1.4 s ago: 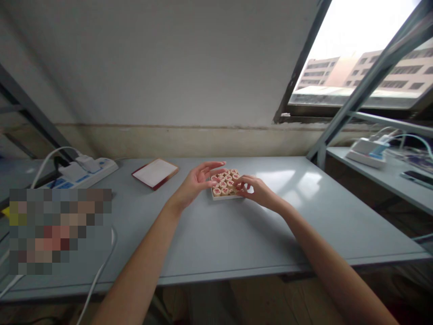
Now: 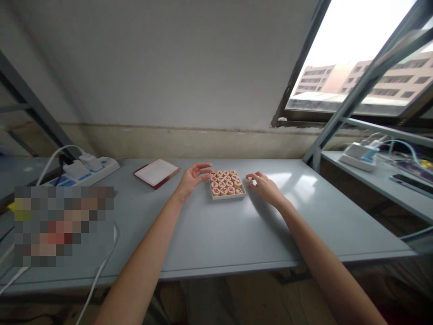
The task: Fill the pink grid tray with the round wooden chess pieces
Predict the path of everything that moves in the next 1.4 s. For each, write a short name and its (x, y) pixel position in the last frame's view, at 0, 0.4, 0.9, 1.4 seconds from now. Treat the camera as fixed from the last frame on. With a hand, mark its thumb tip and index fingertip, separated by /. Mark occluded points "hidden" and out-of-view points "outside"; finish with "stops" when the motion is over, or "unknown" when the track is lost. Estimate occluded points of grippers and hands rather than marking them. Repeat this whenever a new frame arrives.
round wooden chess piece: (250, 181) (245, 181) (239, 187) (239, 185)
left hand: (211, 176)/(210, 166) (212, 178)/(211, 167) (214, 178)/(213, 167) (223, 196)/(204, 162)
right hand: (250, 183)/(247, 177) (244, 185)/(243, 182) (241, 193)/(238, 187) (243, 188)/(239, 185)

